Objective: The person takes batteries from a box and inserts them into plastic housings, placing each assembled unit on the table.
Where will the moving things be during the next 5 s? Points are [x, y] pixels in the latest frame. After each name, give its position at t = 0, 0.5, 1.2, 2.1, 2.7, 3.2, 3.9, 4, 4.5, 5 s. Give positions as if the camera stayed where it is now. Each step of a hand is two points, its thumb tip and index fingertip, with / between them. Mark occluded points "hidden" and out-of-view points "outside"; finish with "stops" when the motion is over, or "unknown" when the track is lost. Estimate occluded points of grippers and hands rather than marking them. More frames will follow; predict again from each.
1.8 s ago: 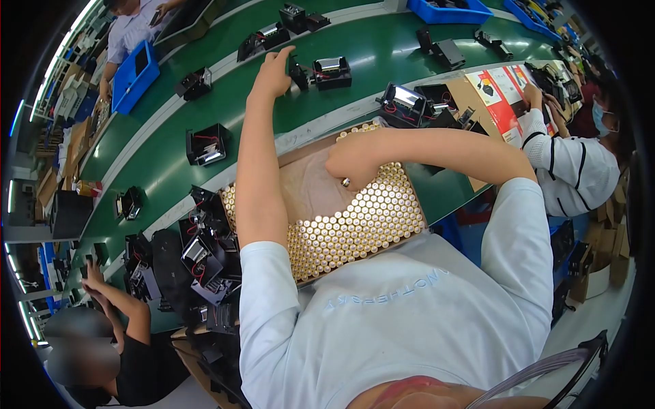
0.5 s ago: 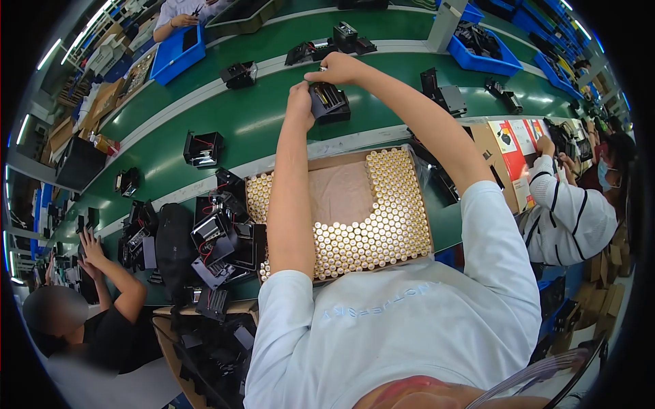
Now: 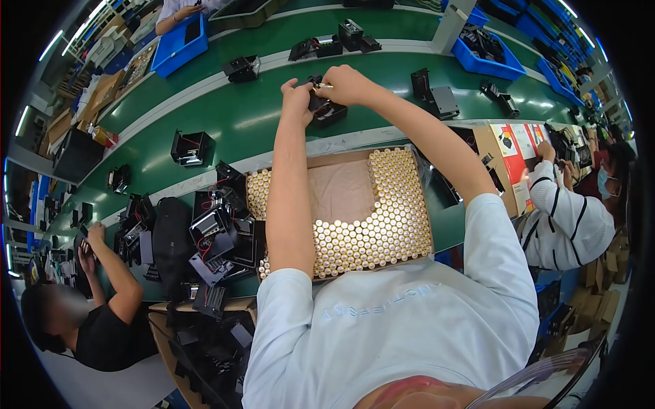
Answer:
black plastic housing: [325, 106] [325, 102] [190, 144] stops
black plastic housing: [437, 97] [437, 97] [437, 97] [357, 102] [342, 94] [360, 88] [374, 87] [372, 88] [359, 93] [340, 97]
black plastic housing: [499, 98] [499, 98] [499, 98] [499, 98] [499, 98] [499, 98] [499, 98] [499, 98] [452, 93] [409, 92]
handful of gold batteries: hidden hidden hidden [378, 175] [357, 116] [353, 79] [367, 73] [364, 76] [353, 80] [344, 83]
left hand: [312, 82]/[296, 79] [325, 90]/[300, 77] [285, 93]/[272, 78] [337, 85]/[334, 81] [327, 91]/[315, 78] [329, 54]/[338, 59] [361, 61]/[348, 56] [360, 64]/[345, 58] [360, 79]/[340, 64] [342, 83]/[325, 67]
right hand: [321, 92]/[330, 93] [313, 80]/[324, 78] [364, 84]/[377, 66] [389, 173]/[376, 175] [355, 117]/[354, 111] [332, 71]/[357, 75] [372, 75]/[373, 68] [371, 81]/[371, 73] [353, 71]/[343, 61] [340, 77]/[339, 69]

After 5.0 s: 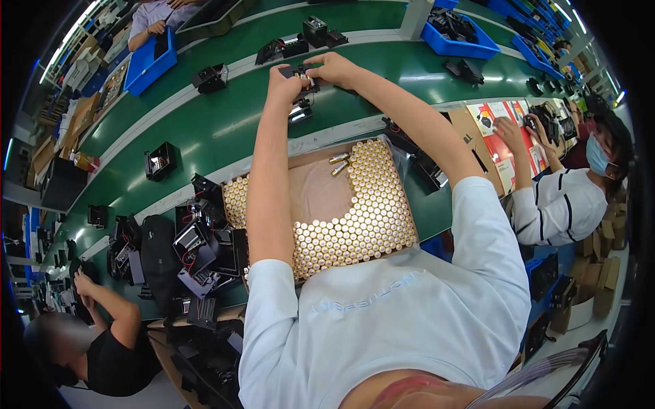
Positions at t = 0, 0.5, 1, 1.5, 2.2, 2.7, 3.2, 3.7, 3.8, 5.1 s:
black plastic housing: [301, 97] [164, 153] stops
black plastic housing: [359, 86] [332, 89] [322, 93] [305, 90] [293, 104] [286, 105] [287, 102] [151, 183] stops
black plastic housing: [466, 71] [466, 71] [466, 71] [466, 71] [466, 71] [466, 71] [466, 71] [466, 71] [392, 62] [300, 96]
handful of gold batteries: hidden hidden hidden [303, 136] [286, 88] [285, 99] [290, 88] hidden hidden [144, 179]
left hand: [308, 82]/[290, 68] [304, 94]/[309, 65] [314, 80]/[302, 70] [303, 82]/[296, 70] [283, 74]/[277, 75] [291, 85]/[270, 81] [289, 85]/[274, 79] [264, 90]/[250, 82] [257, 88]/[246, 74] [308, 78]/[302, 75]
right hand: [306, 75]/[305, 67] [326, 98]/[309, 58] [341, 166]/[334, 158] [310, 143]/[318, 138] [296, 90]/[295, 81] [354, 168]/[344, 168] [295, 76]/[289, 70] [324, 72]/[329, 59] [347, 74]/[353, 64] [365, 192]/[357, 188]

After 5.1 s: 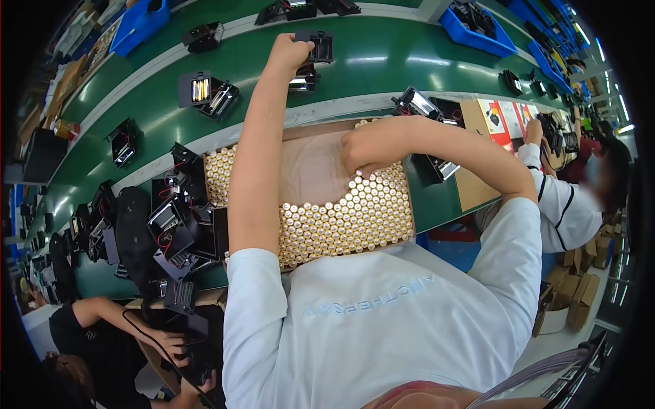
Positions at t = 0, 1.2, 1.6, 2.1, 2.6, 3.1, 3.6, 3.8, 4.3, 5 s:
black plastic housing: [310, 59] [294, 61] [290, 64] [277, 69] [108, 155] stops
black plastic housing: hidden hidden hidden hidden hidden [192, 195] [179, 191] [174, 178] [199, 130] [301, 39]
handful of gold batteries: [360, 173] [295, 48] [301, 59] [300, 56] hidden hidden hidden hidden hidden hidden
handful of gold batteries: hidden hidden hidden hidden hidden [333, 198] [322, 208] [312, 206] [308, 209] [328, 53]
left hand: [314, 43]/[308, 39] [293, 36]/[279, 37] [303, 48]/[278, 39] [297, 55]/[274, 42] [202, 162]/[180, 168] [167, 198]/[161, 198] [133, 192]/[138, 177] [121, 196]/[132, 175] [176, 127]/[160, 104] [299, 26]/[294, 18]
right hand: [366, 178]/[357, 172] [303, 49]/[306, 44] [298, 33]/[289, 19] [293, 45]/[295, 38] [302, 101]/[295, 93] [343, 199]/[335, 186] [327, 222]/[328, 205] [322, 223]/[320, 203] [309, 225]/[306, 205] [308, 42]/[318, 51]

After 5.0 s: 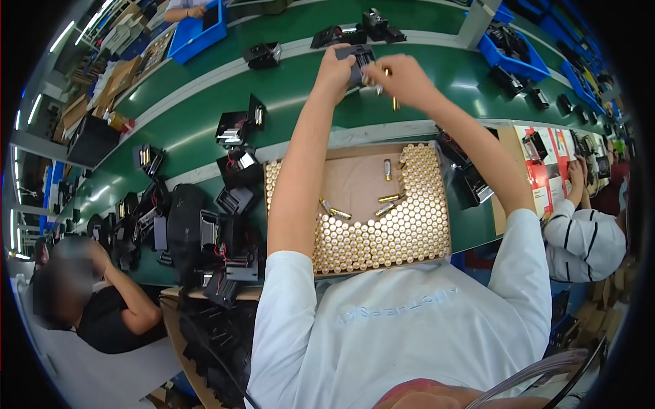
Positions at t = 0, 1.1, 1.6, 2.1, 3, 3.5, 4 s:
black plastic housing: [356, 66] [354, 70] [318, 92] [208, 132] stops
black plastic housing: [241, 166] [241, 166] [241, 166] [246, 153] [251, 154] [284, 124] [313, 105]
handful of gold batteries: [381, 82] [360, 70] [326, 85] [209, 128] stops
handful of gold batteries: hidden hidden hidden [359, 179] [377, 196] [303, 86] [312, 76]
left hand: [354, 55]/[348, 47] [365, 68]/[353, 52] [290, 81]/[282, 73] [237, 146]/[237, 153] [230, 140]/[224, 143] [263, 96]/[266, 97] [295, 71]/[294, 70]
right hand: [364, 71]/[371, 79] [347, 48]/[366, 47] [335, 76]/[353, 85] [366, 188]/[373, 172] [390, 200]/[386, 187] [298, 91]/[313, 94] [312, 80]/[308, 71]

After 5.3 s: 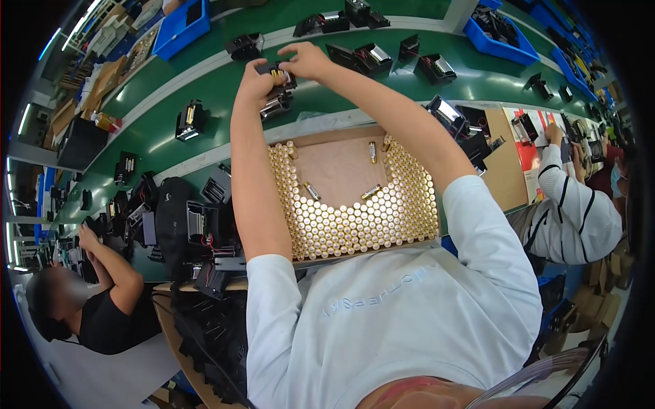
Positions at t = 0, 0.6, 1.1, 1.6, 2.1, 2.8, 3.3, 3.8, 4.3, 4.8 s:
black plastic housing: [276, 90] [157, 139] stops
black plastic housing: [362, 58] [362, 58] [334, 54] [307, 67] [288, 70] [248, 87] [238, 91] [146, 148] stops
black plastic housing: [432, 65] [432, 65] [432, 65] [432, 65] [432, 65] [432, 65] [432, 65] [432, 65] [432, 65] [279, 88]
handful of gold batteries: hidden [296, 152] [295, 159] [309, 64] [287, 62] [264, 74] [255, 76] hidden hidden hidden
handful of gold batteries: hidden hidden hidden hidden hidden hidden hidden hidden [315, 169] [296, 180]
left hand: [285, 78]/[267, 62] [286, 65]/[279, 37] [306, 66]/[302, 47] [294, 79]/[288, 63] [275, 55]/[283, 56] [255, 58]/[262, 62] [262, 80]/[239, 66] [234, 81]/[219, 72] [262, 63]/[276, 45] [243, 88]/[251, 82]
right hand: [281, 68]/[282, 55] [304, 167]/[298, 153] [301, 167]/[294, 156] [303, 76]/[314, 76] [278, 64]/[295, 67] [261, 63]/[262, 55] [250, 71]/[278, 74] [261, 73]/[277, 77] [317, 169]/[323, 162] [307, 190]/[303, 170]

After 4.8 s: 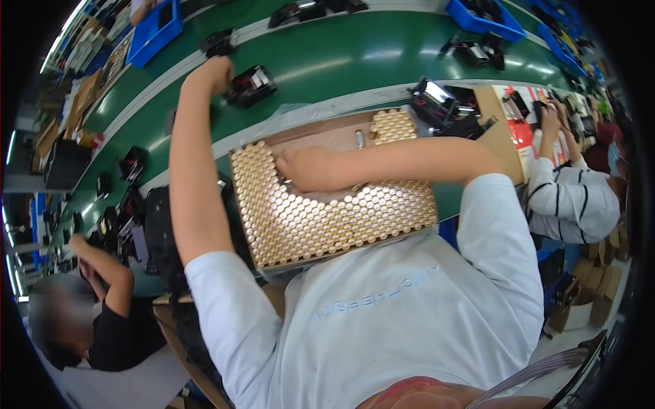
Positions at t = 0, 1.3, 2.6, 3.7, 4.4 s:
black plastic housing: [249, 86] [319, 48] [290, 66] [230, 85] [230, 85]
black plastic housing: [467, 51] [467, 51] [467, 51] [467, 51] [342, 49]
handful of gold batteries: [283, 176] [338, 18] [300, 47] [218, 86] [218, 86]
left hand: [220, 87]/[226, 79] [310, 24]/[304, 23] [309, 51]/[292, 33] [281, 50]/[285, 26] [313, 42]/[304, 39]
right hand: [295, 187]/[289, 166] [331, 28]/[336, 37] [282, 29]/[312, 27] [282, 177]/[279, 152] [300, 87]/[305, 95]

